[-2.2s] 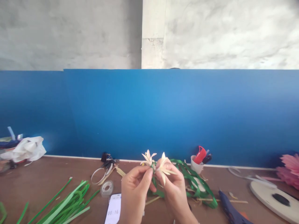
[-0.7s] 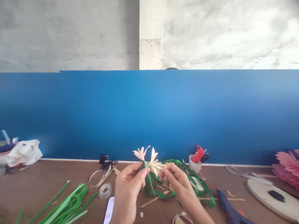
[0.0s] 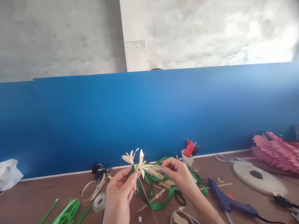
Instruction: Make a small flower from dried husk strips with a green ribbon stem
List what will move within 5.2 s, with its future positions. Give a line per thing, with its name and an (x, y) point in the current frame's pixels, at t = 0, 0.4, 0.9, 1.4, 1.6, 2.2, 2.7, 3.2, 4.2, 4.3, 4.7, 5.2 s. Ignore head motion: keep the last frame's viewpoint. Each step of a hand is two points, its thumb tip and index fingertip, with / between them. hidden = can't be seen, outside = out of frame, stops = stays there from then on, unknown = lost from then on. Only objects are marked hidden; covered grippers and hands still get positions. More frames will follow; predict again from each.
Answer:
small husk flower on a wire stem: (131, 160) (135, 160) (144, 164) (142, 168) (130, 163) (139, 167) (142, 167) (138, 167) (137, 169) (137, 170) (137, 170) (140, 172)
loose cluster of long husk petals: (142, 166) (146, 166) (156, 169) (152, 178) (165, 168) hidden hidden hidden hidden hidden hidden hidden
green satin ribbon: (154, 204) (153, 205) (152, 207) (149, 200) (148, 200) (149, 198) (148, 198) (146, 199) (147, 204) (147, 204) (144, 203) (150, 205)
left hand: (138, 171)/(135, 167) (142, 171)/(139, 168) (150, 175)/(146, 172) (145, 173)/(143, 179) (133, 168)/(135, 176) (142, 174)/(143, 183) (143, 176)/(145, 182) (138, 176)/(141, 180) (140, 173)/(144, 180) (141, 173)/(145, 178) (143, 172)/(144, 181) (149, 176)/(147, 189)
right hand: (161, 167)/(163, 170) (162, 167)/(160, 167) (149, 170)/(149, 177) (147, 177)/(148, 188) (153, 176)/(154, 186) (143, 178)/(146, 188) (147, 177)/(149, 187) (144, 175)/(145, 183) (142, 176)/(142, 180) (141, 176)/(144, 184) (145, 178)/(144, 187) (144, 179)/(141, 182)

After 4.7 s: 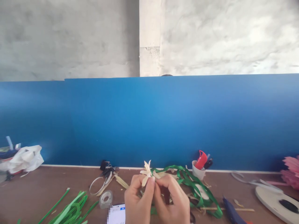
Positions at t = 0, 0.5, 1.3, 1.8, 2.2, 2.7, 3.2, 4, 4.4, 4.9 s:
small husk flower on a wire stem: (148, 174) (151, 176) (160, 177) (159, 184) (159, 184) (156, 186) (159, 199) outside (156, 205) (165, 215)
green satin ribbon: (154, 209) (160, 212) (161, 204) (161, 203) (164, 204) (166, 212) (163, 219) (154, 209) (153, 220) (149, 217)
left hand: (154, 177)/(154, 186) (160, 182)/(157, 195) (155, 186)/(160, 188) (151, 187)/(158, 189) (153, 185)/(157, 191) (156, 186)/(160, 196) (156, 199)/(156, 204) (164, 220)/outside (150, 203)/(152, 209) (157, 210)/(161, 213)
right hand: (156, 183)/(154, 192) (155, 184)/(152, 186) (163, 187)/(158, 178) (163, 186)/(169, 201) (166, 176)/(167, 186) (172, 167)/(167, 174) (162, 170)/(162, 179) (166, 210)/(170, 206) (162, 161)/(173, 174) (167, 203)/(162, 208)

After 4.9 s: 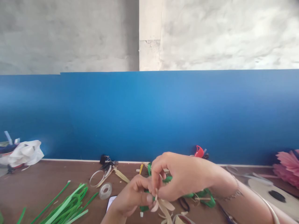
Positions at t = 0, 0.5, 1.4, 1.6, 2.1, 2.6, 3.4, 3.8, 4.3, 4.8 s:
small husk flower on a wire stem: (160, 204) (161, 194) (147, 161) (152, 163) (156, 165) (153, 165) (156, 167) (157, 170) (161, 168) (172, 174)
green satin ribbon: (145, 207) (147, 188) (147, 193) (147, 195) (152, 196) (145, 184) (147, 182) (156, 203) (178, 216) outside
left hand: (153, 200)/(157, 202) (157, 194)/(158, 199) (148, 166)/(151, 169) (153, 169)/(155, 173) (153, 172)/(156, 174) (149, 173)/(152, 177) (155, 174)/(156, 179) (157, 179)/(153, 185) (163, 181)/(156, 184) (169, 191)/(166, 196)
right hand: (163, 193)/(158, 198) (167, 187)/(168, 195) (154, 167)/(152, 170) (150, 168)/(151, 176) (152, 168)/(157, 176) (152, 168)/(154, 176) (155, 173)/(156, 174) (155, 177)/(161, 182) (161, 176)/(164, 182) (171, 185)/(179, 191)

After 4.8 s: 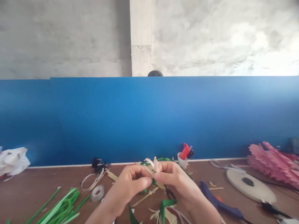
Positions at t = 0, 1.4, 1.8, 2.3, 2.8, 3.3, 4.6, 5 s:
small husk flower on a wire stem: (154, 167) (159, 178) (158, 177) (159, 178) (158, 175) (156, 177) (160, 173) (161, 175)
green satin ribbon: (164, 207) outside outside outside outside outside outside outside
left hand: (152, 180)/(149, 185) (159, 193)/(153, 196) (157, 193)/(155, 198) (157, 193)/(154, 197) (157, 193)/(156, 198) (158, 192)/(153, 197) (159, 190)/(159, 197) (159, 197)/(156, 198)
right hand: (153, 175)/(160, 180) (156, 189)/(160, 189) (153, 186)/(161, 188) (157, 193)/(161, 193) (154, 185)/(162, 187) (152, 190)/(161, 189) (155, 183)/(164, 186) (159, 190)/(160, 190)

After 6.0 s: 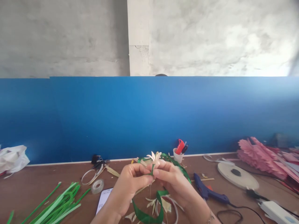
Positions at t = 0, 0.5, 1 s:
green satin ribbon: (158, 213) (152, 206) (152, 203)
left hand: (154, 177)/(149, 179) (150, 172)/(147, 177) (151, 174)/(152, 178)

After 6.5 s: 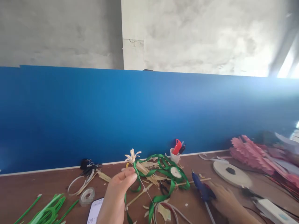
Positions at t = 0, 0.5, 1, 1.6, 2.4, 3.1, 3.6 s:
small husk flower on a wire stem: (133, 159) (135, 160) (133, 160) (134, 159) (139, 160) (146, 166) (147, 168)
green satin ribbon: (154, 204) (151, 207) (150, 206) (147, 174) (136, 208) (155, 202) (155, 203)
left hand: (135, 173)/(134, 171) (138, 175)/(138, 180) (139, 173)/(139, 178) (142, 174)/(139, 180) (145, 174)/(141, 185) (147, 186)/(140, 193) (148, 189)/(141, 194)
right hand: (220, 201)/(203, 186) (140, 182)/(141, 182) (140, 176)/(143, 184) (146, 180)/(145, 189) (146, 175)/(145, 188) (147, 182)/(149, 182) (149, 185)/(151, 186)

